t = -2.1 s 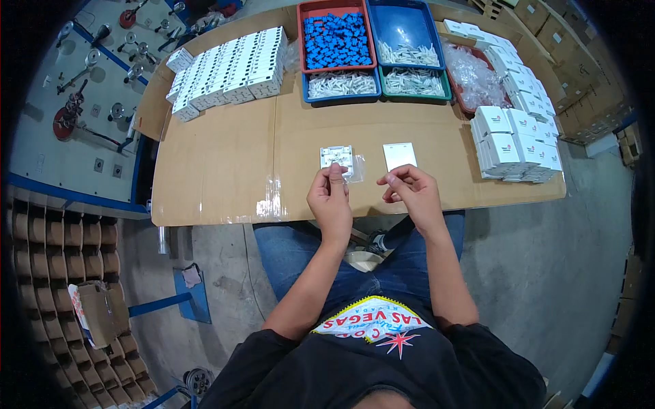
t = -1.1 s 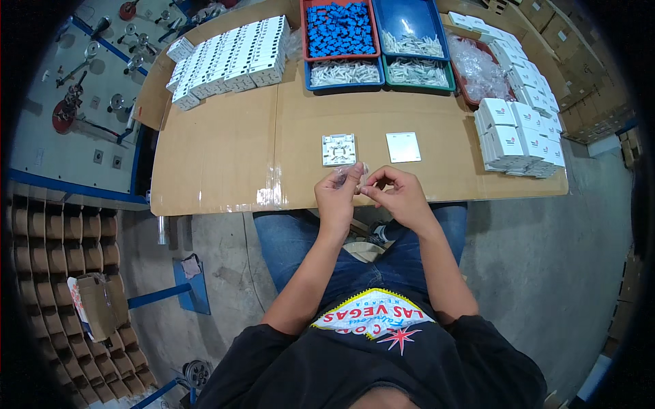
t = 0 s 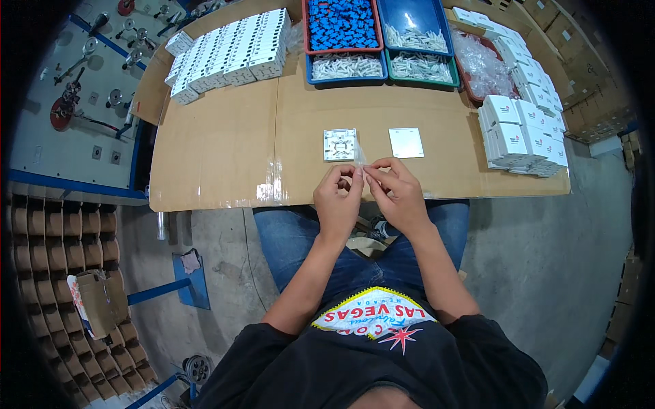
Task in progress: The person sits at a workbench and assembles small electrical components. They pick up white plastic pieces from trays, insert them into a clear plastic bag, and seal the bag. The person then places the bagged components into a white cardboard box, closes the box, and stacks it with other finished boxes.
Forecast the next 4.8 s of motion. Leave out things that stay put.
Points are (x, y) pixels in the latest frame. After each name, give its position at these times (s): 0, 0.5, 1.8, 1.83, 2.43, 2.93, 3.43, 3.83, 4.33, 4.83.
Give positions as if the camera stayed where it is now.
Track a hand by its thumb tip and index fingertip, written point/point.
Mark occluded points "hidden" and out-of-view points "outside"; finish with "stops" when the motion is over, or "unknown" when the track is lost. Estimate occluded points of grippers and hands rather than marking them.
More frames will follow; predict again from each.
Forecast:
small clear plastic bag: (359, 161) (363, 165) (343, 180) (343, 180) (352, 183) (362, 185) (360, 186) (359, 190) (358, 182) (362, 181)
left hand: (361, 171)/(356, 174) (369, 180)/(368, 177) (345, 169)/(349, 172) (346, 169)/(349, 172) (357, 174)/(361, 177) (344, 169)/(364, 176) (368, 194)/(356, 158) (369, 198)/(369, 177) (372, 196)/(363, 168) (369, 189)/(362, 167)
right hand: (372, 181)/(368, 171) (377, 171)/(379, 164) (364, 186)/(359, 179) (364, 187)/(358, 180) (373, 183)/(368, 181) (376, 184)/(371, 186) (374, 184)/(375, 186) (370, 188)/(377, 189) (384, 169)/(375, 164) (377, 174)/(365, 178)

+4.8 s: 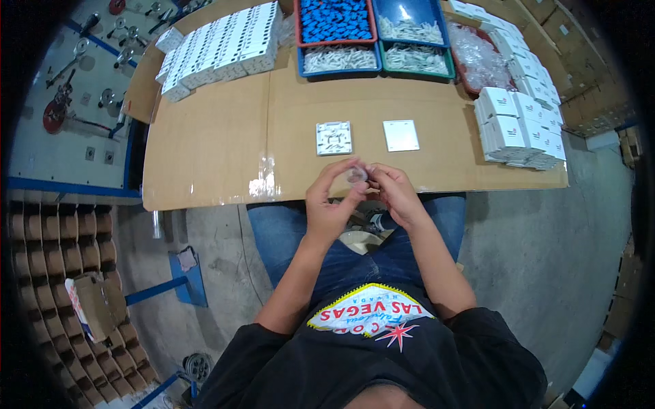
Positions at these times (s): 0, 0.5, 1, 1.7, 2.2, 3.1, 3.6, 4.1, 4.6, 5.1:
small clear plastic bag: (356, 175) (375, 163) (380, 170) (380, 171) (379, 167) (375, 164) (371, 165) (374, 164) (376, 165) (383, 169)
small white plastic piece: hidden hidden hidden (397, 30) (399, 84) (381, 157) hidden hidden hidden hidden
left hand: (363, 184)/(355, 161) (383, 165)/(377, 155) (388, 172)/(379, 161) (390, 175)/(379, 163) (390, 170)/(379, 155) (386, 170)/(378, 152) (382, 170)/(378, 151) (383, 167)/(375, 152) (384, 166)/(376, 154) (391, 171)/(381, 155)
right hand: (371, 167)/(359, 172) (415, 119)/(410, 116) (414, 48)/(411, 43) (397, 35)/(399, 32) (399, 82)/(403, 79) (386, 155)/(384, 156) (377, 156)/(374, 158) (383, 140)/(378, 140) (370, 63)/(369, 61) (360, 63)/(363, 60)

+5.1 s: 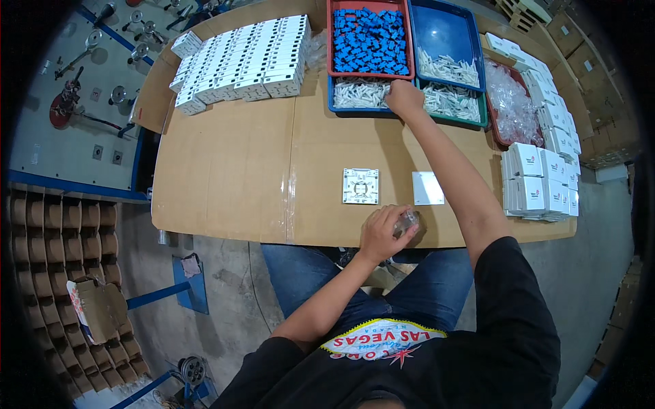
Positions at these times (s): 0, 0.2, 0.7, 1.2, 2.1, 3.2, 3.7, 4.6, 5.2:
small clear plastic bag: (406, 222) (406, 222) (406, 222) (399, 216) (395, 228) (395, 245) (392, 235) (393, 215) (394, 218)
small white plastic piece: hidden hidden hidden (411, 94) (400, 217) hidden hidden hidden hidden
left hand: (414, 225)/(407, 208) (413, 225)/(407, 208) (413, 225)/(407, 208) (408, 218)/(403, 205) (385, 214)/(406, 213) (384, 226)/(404, 227) (382, 219)/(404, 219) (384, 203)/(404, 204) (387, 208)/(408, 209)
right hand: (391, 96)/(394, 93) (392, 94)/(395, 90) (391, 95)/(393, 88) (404, 96)/(403, 93) (407, 215)/(406, 209) (395, 235)/(386, 217) (394, 225)/(387, 219) (456, 132)/(454, 127) (456, 107)/(459, 103)

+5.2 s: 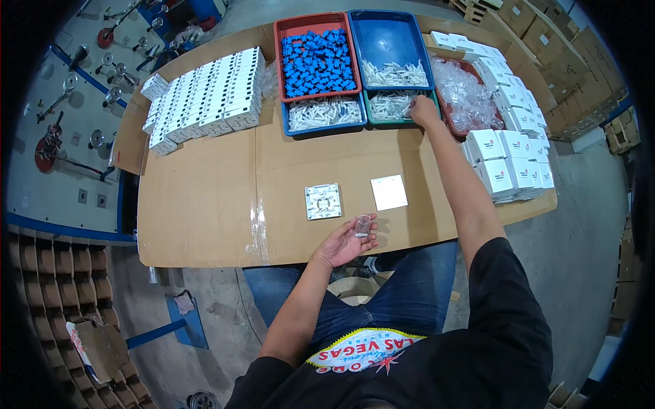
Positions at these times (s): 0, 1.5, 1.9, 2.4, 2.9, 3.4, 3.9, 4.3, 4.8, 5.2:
right hand: (412, 110)/(414, 106) (374, 216)/(371, 211) (369, 218)/(369, 215) (366, 225)/(368, 220) (359, 221)/(360, 224) (377, 173)/(376, 174) (413, 77)/(410, 75) (409, 76)/(409, 75) (403, 76)/(405, 73) (407, 70)/(408, 68)

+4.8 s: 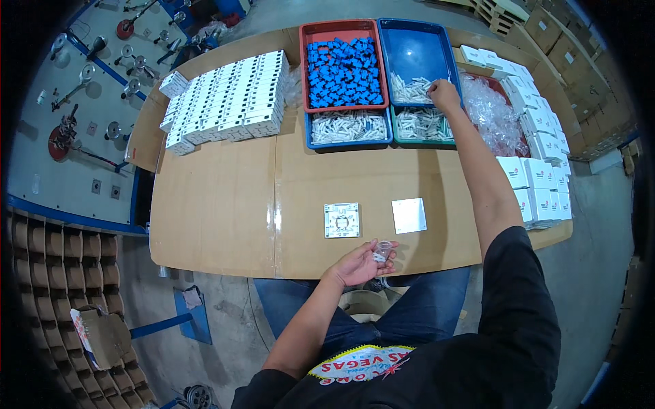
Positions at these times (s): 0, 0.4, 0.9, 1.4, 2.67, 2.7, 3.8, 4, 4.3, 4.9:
small white plastic piece: (429, 91) (432, 87) (400, 222) (381, 244) hidden hidden hidden hidden hidden hidden
right hand: (429, 91)/(432, 88) (435, 87)/(436, 84) (403, 216)/(403, 210) (391, 242)/(387, 239) (390, 177)/(389, 177) (390, 167)/(388, 165) (343, 127)/(351, 113) (351, 122)/(359, 113) (355, 120)/(360, 116) (367, 124)/(364, 116)

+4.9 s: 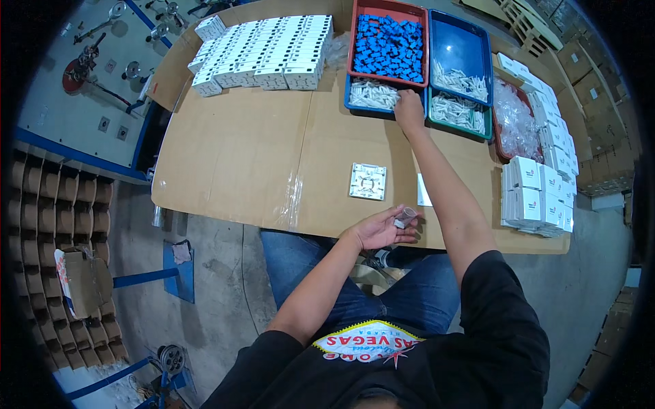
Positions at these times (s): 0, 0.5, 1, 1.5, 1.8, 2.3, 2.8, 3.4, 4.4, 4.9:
small clear plastic bag: (405, 218) (406, 218) (403, 217) (402, 214) (401, 215) (396, 215) (399, 228) (406, 237) stops
small white plastic piece: hidden (398, 93) (401, 88) (415, 82) (409, 147) (405, 208) hidden hidden hidden hidden
left hand: (400, 204)/(420, 215) (402, 204)/(420, 215) (398, 204)/(419, 214) (397, 200)/(418, 212) (394, 199)/(416, 211) (389, 200)/(406, 211) (395, 211)/(409, 223) (403, 232)/(411, 230) (405, 235)/(404, 229) (405, 234)/(404, 232)
right hand: (401, 100)/(399, 93) (400, 97)/(398, 88) (404, 90)/(403, 81) (412, 82)/(413, 77) (415, 143)/(416, 133) (410, 210)/(411, 201) (408, 227)/(409, 218) (411, 231)/(407, 224) (418, 230)/(417, 222) (414, 236)/(412, 228)

